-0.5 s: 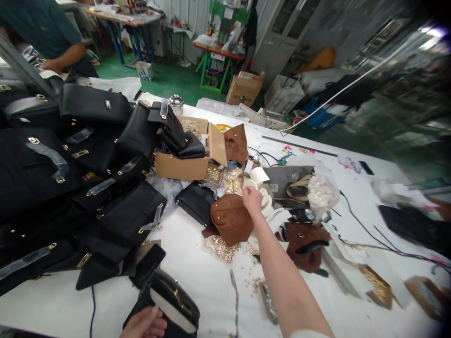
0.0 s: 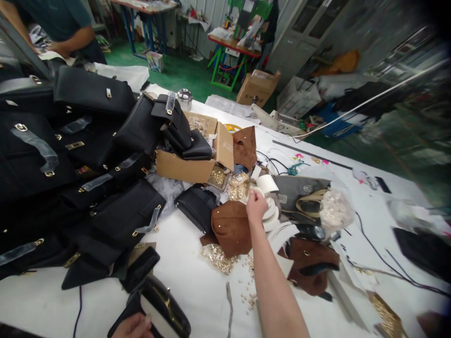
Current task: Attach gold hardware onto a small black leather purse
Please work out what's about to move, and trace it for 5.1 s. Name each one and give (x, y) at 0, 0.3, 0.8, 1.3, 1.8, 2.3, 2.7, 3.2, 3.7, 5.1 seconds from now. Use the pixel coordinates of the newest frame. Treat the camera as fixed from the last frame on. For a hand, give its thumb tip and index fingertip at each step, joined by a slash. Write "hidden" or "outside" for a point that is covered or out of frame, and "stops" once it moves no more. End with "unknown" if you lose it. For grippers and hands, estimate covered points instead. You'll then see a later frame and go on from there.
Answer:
small black leather purse: (156, 312) (152, 330) outside outside outside outside outside outside outside (148, 336)
small gold hardware piece: hidden hidden (139, 303) (132, 313) (129, 322) (123, 316) (123, 317) (124, 323) (126, 321) (127, 314)
left hand: (154, 306)/(151, 325) (152, 309)/(145, 328) (137, 314)/(137, 320) (129, 316)/(125, 331) (127, 317)/outside (126, 321)/outside (125, 323)/outside (126, 323)/outside (126, 324)/outside (128, 312)/(132, 315)
right hand: (253, 192)/(251, 190) (177, 288)/(175, 285) (142, 299)/(146, 303) (134, 316)/(134, 316) (133, 322)/(131, 323) (149, 307)/(142, 303) (143, 304)/(139, 317) (139, 309)/(139, 307) (129, 319)/(132, 311) (136, 315)/(132, 314)

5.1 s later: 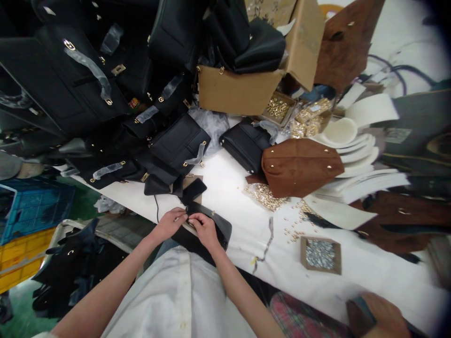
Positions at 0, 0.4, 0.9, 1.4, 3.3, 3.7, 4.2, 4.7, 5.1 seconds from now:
small gold hardware piece: (187, 218) (193, 216) (192, 212) (194, 216) (192, 217) (193, 214) stops
left hand: (188, 216)/(191, 219) (192, 215)/(195, 211) (191, 210)/(193, 215) (193, 212)/(196, 213) (191, 215)/(193, 213) (192, 215)/(193, 215) (191, 217)/(192, 213) (190, 219)/(194, 210) (191, 217)/(193, 209)

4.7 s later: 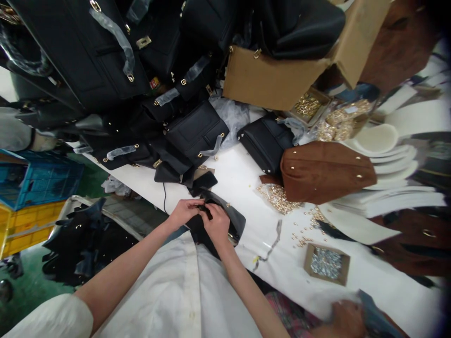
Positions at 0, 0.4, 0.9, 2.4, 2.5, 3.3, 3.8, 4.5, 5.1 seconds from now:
left hand: (200, 210)/(204, 202) (201, 209)/(203, 201) (199, 206)/(205, 200) (201, 202)/(206, 199) (201, 201)/(206, 199) (203, 199)/(207, 198) stops
right hand: (204, 212)/(205, 206) (207, 208)/(204, 203) (208, 209)/(201, 202) (208, 206)/(206, 198) (208, 205)/(206, 198) (209, 204)/(206, 198) stops

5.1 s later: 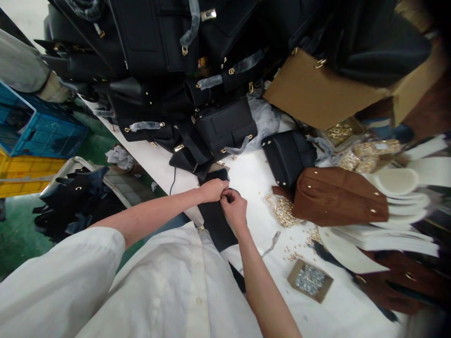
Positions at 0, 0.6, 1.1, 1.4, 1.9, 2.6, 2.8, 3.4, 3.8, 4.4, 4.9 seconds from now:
small black leather purse: (221, 221) (219, 220) (221, 221) (224, 222) (225, 222) (226, 226) stops
left hand: (220, 194)/(225, 193) (221, 194)/(226, 192) (221, 195)/(228, 192) (222, 197)/(228, 196) (221, 200)/(230, 198) (224, 204)/(226, 203) (222, 204)/(221, 203) (222, 202)/(222, 203) (221, 201)/(221, 204) (222, 200)/(222, 203) (223, 204)/(220, 205)
right hand: (225, 198)/(223, 194) (227, 198)/(226, 195) (225, 200)/(226, 197) (225, 200)/(229, 201) (225, 202)/(230, 202) (227, 206)/(233, 206) (225, 207)/(231, 206) (235, 209)/(229, 201) (229, 208)/(225, 202) stops

